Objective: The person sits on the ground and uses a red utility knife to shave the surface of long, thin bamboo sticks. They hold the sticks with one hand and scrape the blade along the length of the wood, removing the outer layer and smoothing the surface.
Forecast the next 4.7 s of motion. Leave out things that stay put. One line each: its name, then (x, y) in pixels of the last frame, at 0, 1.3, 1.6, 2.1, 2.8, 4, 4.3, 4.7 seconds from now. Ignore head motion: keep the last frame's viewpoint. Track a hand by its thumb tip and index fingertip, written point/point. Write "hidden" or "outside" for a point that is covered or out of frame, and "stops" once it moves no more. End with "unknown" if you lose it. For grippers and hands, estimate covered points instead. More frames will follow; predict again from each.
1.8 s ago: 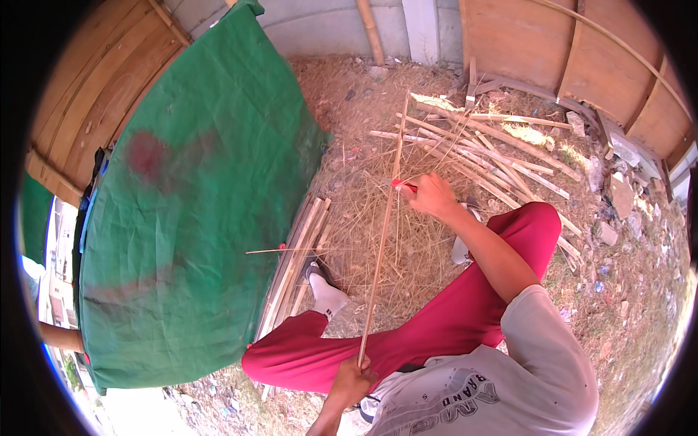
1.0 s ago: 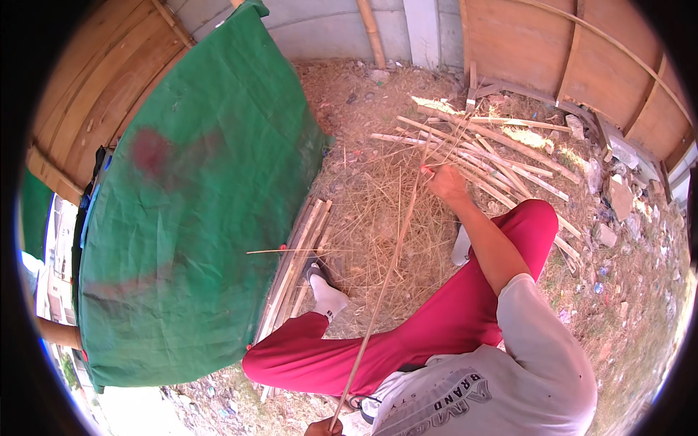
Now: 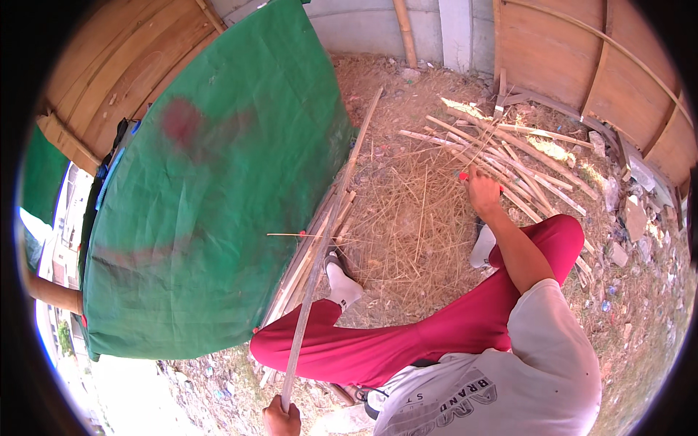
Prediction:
red utility knife: (469, 179) (468, 170) (501, 168) (460, 161) (455, 135) (431, 189) (413, 228) (415, 237)
long flat bamboo strip: (325, 240) (336, 184) (333, 180) (367, 164) (431, 144) (392, 158) (401, 160) (402, 159)
left hand: (288, 409)/(283, 390) (362, 347)/(347, 357) (364, 342)/(348, 352) (413, 294)/(390, 306) (450, 286)/(426, 294) (420, 276)/(394, 277) (423, 278)/(396, 276) (422, 271)/(403, 273)
right hand: (471, 180)/(472, 172) (456, 174)/(468, 169) (483, 170)/(490, 174) (439, 162)/(440, 173) (438, 117)/(431, 131) (425, 192)/(425, 187) (409, 233)/(410, 229) (412, 244)/(419, 238)

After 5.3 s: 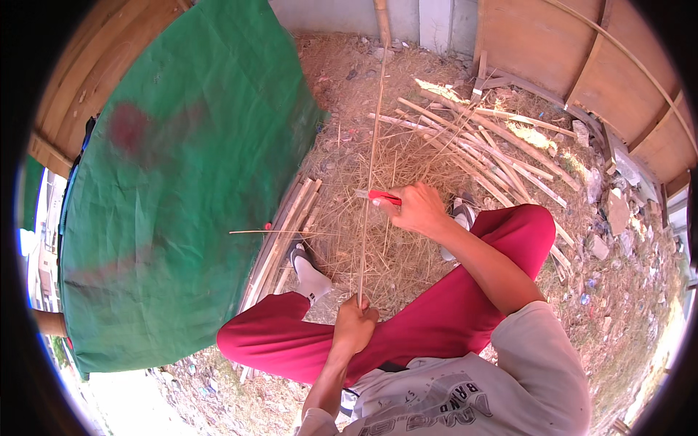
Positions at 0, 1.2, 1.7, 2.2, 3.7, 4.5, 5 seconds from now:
red utility knife: (385, 198) (369, 254) (364, 251) (382, 197) (410, 188) (443, 164) (445, 143)
long flat bamboo strip: (371, 180) (345, 164) (342, 172) (371, 183) (368, 276) (347, 311) (348, 291)
left hand: (374, 309)/(363, 313) (361, 287)/(352, 292) (362, 292)/(353, 296) (372, 312)/(362, 315) (330, 421)/(326, 418) outside outside
right hand: (383, 203)/(390, 199) (363, 264)/(372, 255) (361, 258)/(366, 248) (376, 209)/(383, 203) (407, 191)/(427, 195) (437, 165)/(449, 169) (440, 146)/(455, 147)

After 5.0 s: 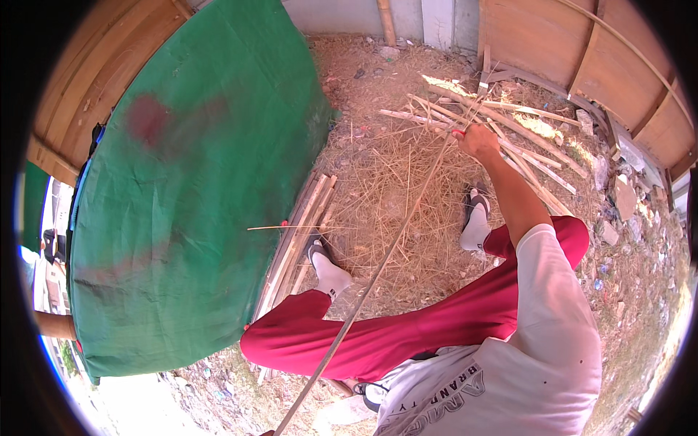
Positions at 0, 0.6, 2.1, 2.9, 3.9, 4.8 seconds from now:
red utility knife: (460, 134) (482, 161) (467, 144) (482, 120) (487, 120) (498, 111)
long flat bamboo strip: (373, 281) (322, 276) (431, 152) (458, 132) (472, 117) (474, 115)
left hand: outside (279, 399)/(275, 398) (404, 283)/(391, 292) (370, 258)/(357, 247) (384, 249)/(369, 235) (394, 223)/(387, 221)
right hand: (456, 136)/(470, 137) (480, 163)/(491, 157) (453, 122)/(442, 136) (458, 115)/(459, 119) (463, 115)/(464, 118) (473, 99)/(475, 105)

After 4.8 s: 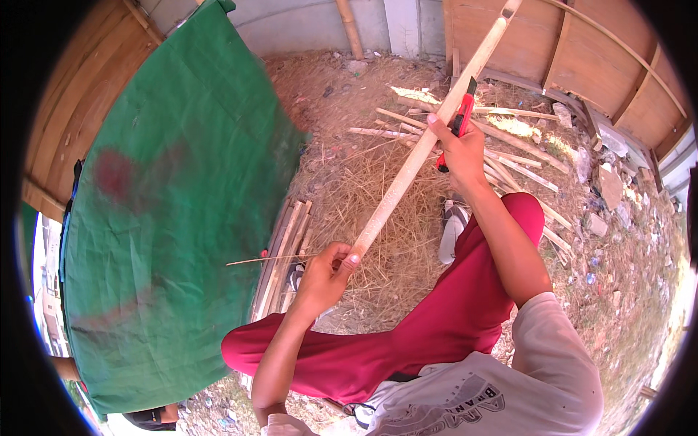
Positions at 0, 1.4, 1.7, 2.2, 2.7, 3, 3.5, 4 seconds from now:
red utility knife: (458, 125) (519, 110) (513, 112) (506, 111) (445, 127) (426, 138) (431, 139) (487, 127)
long flat bamboo strip: (432, 134) (291, 434) (261, 426) (191, 394) (104, 321) (266, 163) (399, 167) (416, 139)
left hand: (358, 256)/(353, 254) (333, 426)/(351, 429) (339, 428)/(352, 429) outside (237, 380)/(251, 401) (277, 340)/(273, 348) (317, 323)/(303, 319) (274, 314)/(243, 304)
right hand: (429, 116)/(433, 123) (503, 89)/(500, 99) (493, 95)/(493, 109) (483, 96)/(479, 105) (421, 119)/(417, 133) (406, 118)/(397, 135) (411, 121)/(406, 128) (478, 101)/(471, 98)

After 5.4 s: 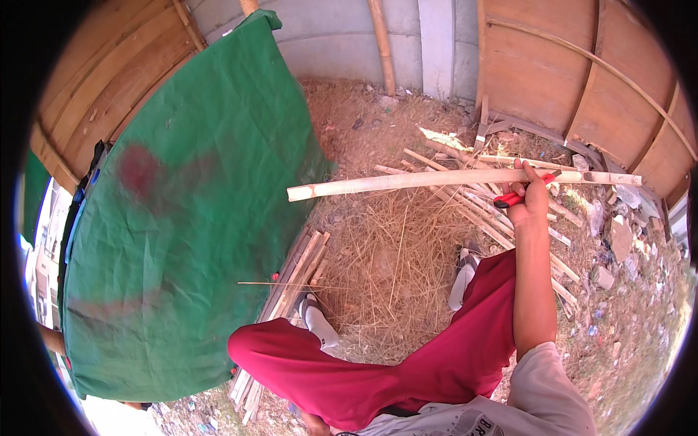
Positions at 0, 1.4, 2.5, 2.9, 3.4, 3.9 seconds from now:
red utility knife: (528, 189) (516, 191) (504, 190) (490, 187) (495, 190) (496, 189)
long flat bamboo strip: (469, 177) (456, 189) (446, 190) (439, 190) stops
left hand: (297, 396)/(307, 386) (264, 319)/(261, 318) (259, 302)/(265, 296) (299, 261)/(299, 257) (286, 270)/(286, 268) (298, 265)/(283, 255)
right hand: (526, 162)/(521, 160) (512, 165)/(508, 165) (500, 165)/(496, 165) (486, 164)/(482, 163) stops

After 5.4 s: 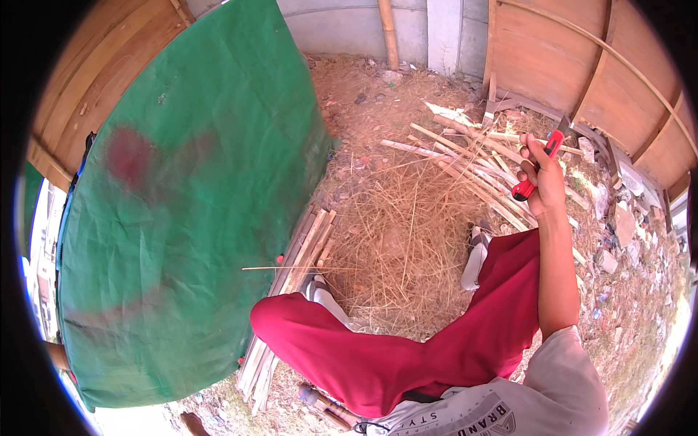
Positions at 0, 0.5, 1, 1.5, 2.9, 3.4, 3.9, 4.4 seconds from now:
left hand: (173, 402)/(181, 404) (183, 407)/(191, 411) (188, 406)/(195, 412) (194, 404)/(200, 405) (257, 422)/(263, 423) (268, 426)/(275, 426) (269, 426)/(276, 425) (240, 430)/(247, 429)
right hand: (532, 135)/(522, 137) (540, 135)/(528, 135) (543, 138)/(530, 139) (552, 140)/(540, 140) (543, 140)/(531, 142) (540, 141)/(528, 143) (536, 141)/(524, 143) (530, 141)/(519, 144)

